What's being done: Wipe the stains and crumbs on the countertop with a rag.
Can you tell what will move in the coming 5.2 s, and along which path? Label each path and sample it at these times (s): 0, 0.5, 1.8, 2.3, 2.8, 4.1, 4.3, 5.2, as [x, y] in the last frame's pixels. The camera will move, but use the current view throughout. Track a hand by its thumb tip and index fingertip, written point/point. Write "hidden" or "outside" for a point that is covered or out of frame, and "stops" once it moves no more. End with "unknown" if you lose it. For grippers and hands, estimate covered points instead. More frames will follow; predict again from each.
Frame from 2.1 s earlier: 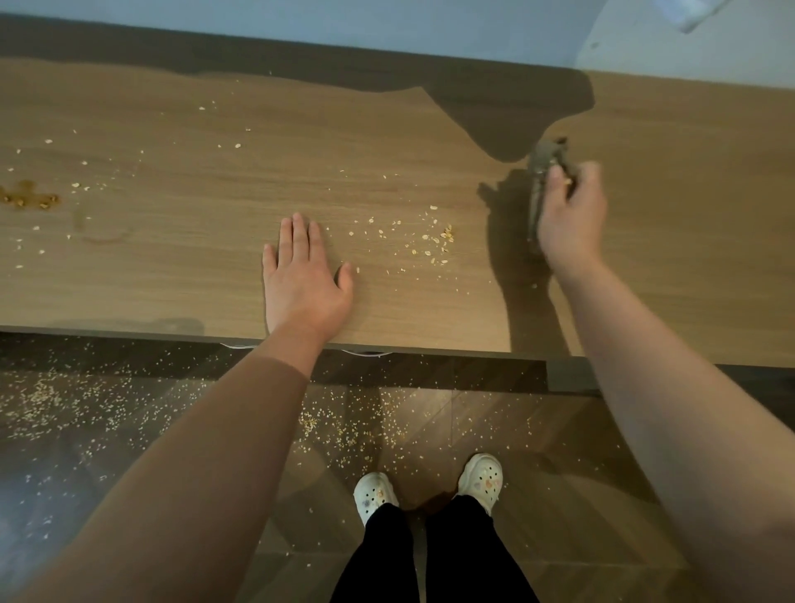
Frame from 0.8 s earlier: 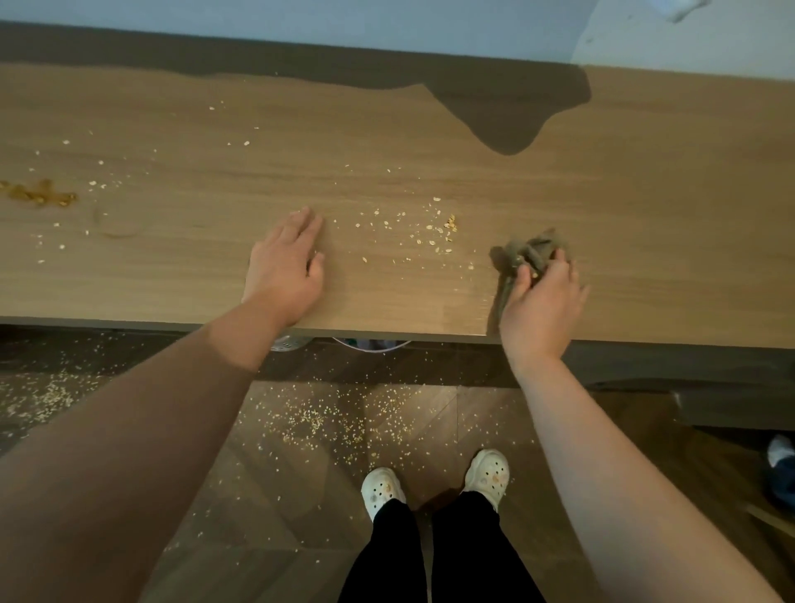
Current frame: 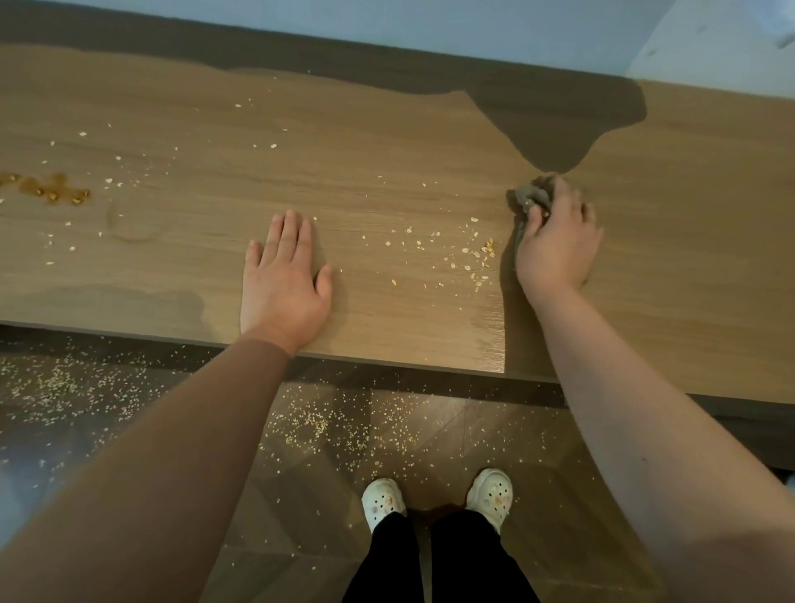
crumpled grey-green rag: [537, 201] [476, 197] [445, 217] [389, 323] [531, 275] [474, 225] [519, 162] [532, 177]
left hand: [324, 261]/[300, 214] [324, 260]/[300, 213] [321, 260]/[300, 213] [323, 259]/[300, 212] [321, 258]/[299, 211] [305, 248]/[277, 207] stops
right hand: [539, 206]/[559, 183] [483, 203]/[485, 183] [455, 227]/[438, 202] [407, 355]/[392, 328] [540, 272]/[537, 253] [484, 237]/[481, 210] [519, 166]/[530, 156] [541, 183]/[543, 173]

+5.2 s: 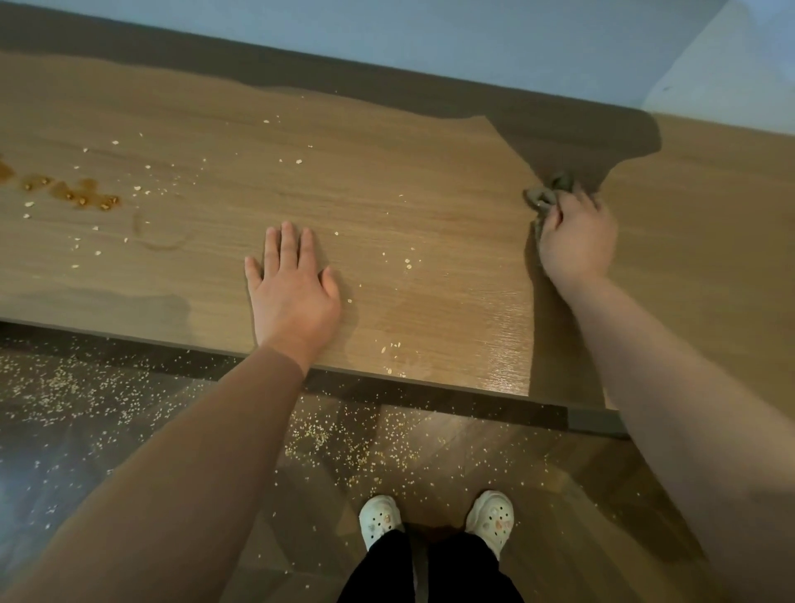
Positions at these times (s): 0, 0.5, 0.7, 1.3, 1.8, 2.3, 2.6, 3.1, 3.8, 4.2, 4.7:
crumpled grey-green rag: [549, 201] [483, 240] [474, 244] [465, 260] [466, 317] [458, 257] [469, 191] [326, 244] [445, 262] [361, 298] [455, 243]
left hand: [324, 265]/[300, 224] [324, 264]/[298, 224] [324, 265]/[300, 223] [326, 264]/[301, 222] [272, 269]/[270, 225] [271, 267]/[270, 224] [268, 267]/[269, 222] [264, 271]/[272, 221] [266, 266]/[274, 221] [265, 264]/[273, 221] [266, 259]/[263, 216]
right hand: [558, 208]/[559, 198] [485, 257]/[489, 234] [490, 254]/[481, 234] [470, 280]/[477, 255] [461, 336]/[485, 313] [468, 265]/[477, 243] [468, 198]/[482, 181] [341, 265]/[320, 237] [457, 265]/[453, 231] [367, 322]/[355, 293] [456, 250]/[473, 227]

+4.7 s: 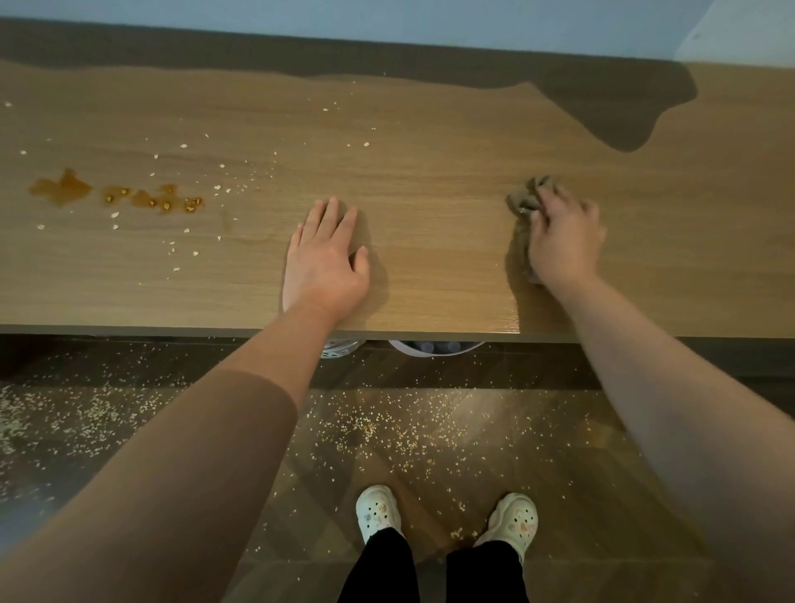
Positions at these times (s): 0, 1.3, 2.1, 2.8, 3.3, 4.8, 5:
crumpled grey-green rag: [532, 204] [533, 153] [490, 57] [440, 147] [428, 163] [523, 162] [438, 261]
left hand: [357, 240]/[346, 200] [380, 207]/[342, 176] [381, 209]/[344, 175] [379, 211]/[342, 177] [378, 212]/[342, 177] [361, 255]/[350, 209] [356, 257]/[349, 212]
right hand: [537, 209]/[545, 187] [531, 167]/[537, 138] [475, 77]/[485, 65] [452, 166]/[433, 142] [444, 176]/[425, 155] [523, 178]/[527, 157] [453, 285]/[436, 260]

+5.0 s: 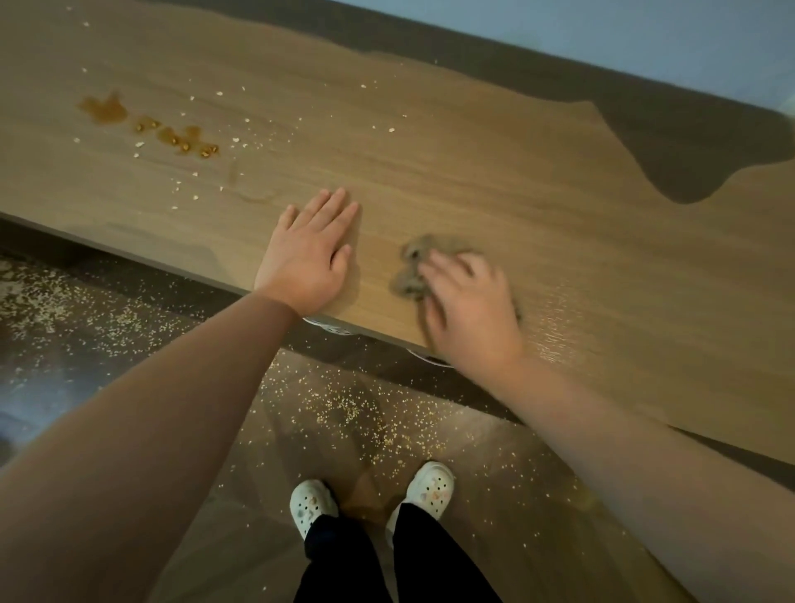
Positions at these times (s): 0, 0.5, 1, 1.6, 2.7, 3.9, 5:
crumpled grey-green rag: [424, 266] [494, 198] [487, 162] [463, 170] [462, 230] [360, 198] [334, 198]
left hand: [346, 241]/[352, 194] [346, 244]/[352, 200] [347, 243]/[352, 195] [347, 241]/[340, 187] [347, 241]/[346, 191] [148, 183]/[98, 157] [150, 183]/[100, 157]
right hand: [430, 295]/[423, 265] [476, 216]/[489, 186] [479, 183]/[504, 138] [450, 192]/[460, 163] [445, 251]/[470, 224] [351, 227]/[364, 195] [316, 218]/[341, 187]

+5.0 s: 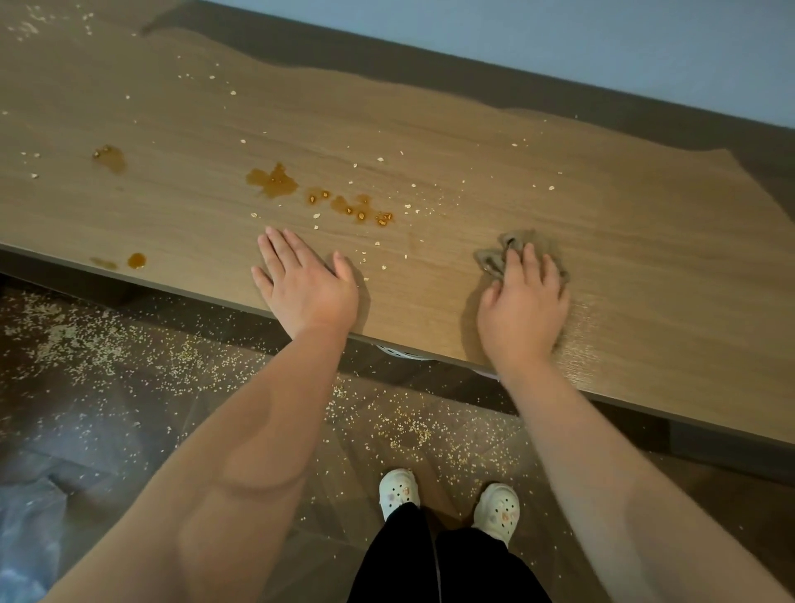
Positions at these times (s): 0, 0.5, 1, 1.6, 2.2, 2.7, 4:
crumpled grey-green rag: [511, 259] [544, 237] [609, 163] [614, 100] [594, 112] [629, 131] [658, 137]
left hand: [330, 253]/[278, 230] [453, 265]/[409, 207] [519, 260]/[498, 210] [524, 260]/[497, 212] stops
right hand: [496, 279]/[512, 246] [542, 264]/[550, 233] [607, 178]/[618, 154] [605, 120]/[606, 105] [600, 127]/[596, 110] [625, 146]/[636, 129] [658, 152]/[663, 140]

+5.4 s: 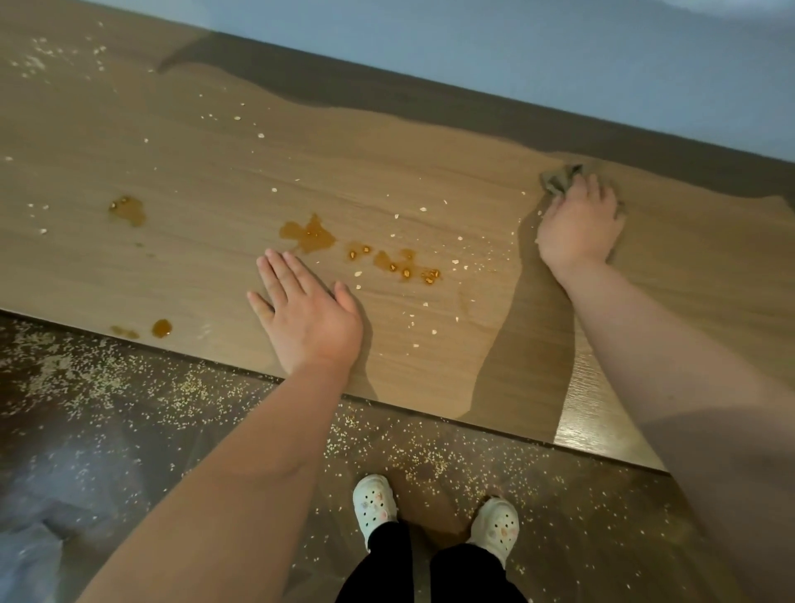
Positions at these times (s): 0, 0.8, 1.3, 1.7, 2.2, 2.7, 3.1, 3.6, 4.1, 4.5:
crumpled grey-green rag: [564, 183] [560, 174] [579, 195] [514, 225] [575, 260] [593, 319] [600, 323] [544, 258] [564, 330] [558, 315]
left hand: [333, 282]/[278, 253] [334, 283]/[279, 252] [333, 283]/[279, 252] [332, 282]/[279, 252] [332, 282]/[279, 252] [333, 283]/[279, 253] [326, 285]/[280, 249] [312, 297]/[283, 252] [316, 297]/[285, 251] [289, 281]/[245, 229]
right hand: [563, 195]/[579, 176] [570, 182]/[565, 161] [590, 212]/[592, 189] [529, 239]/[527, 212] [579, 281]/[591, 256] [575, 341]/[604, 319] [590, 350]/[609, 325] [551, 279]/[551, 247] [533, 347]/[571, 329] [538, 332]/[568, 318]

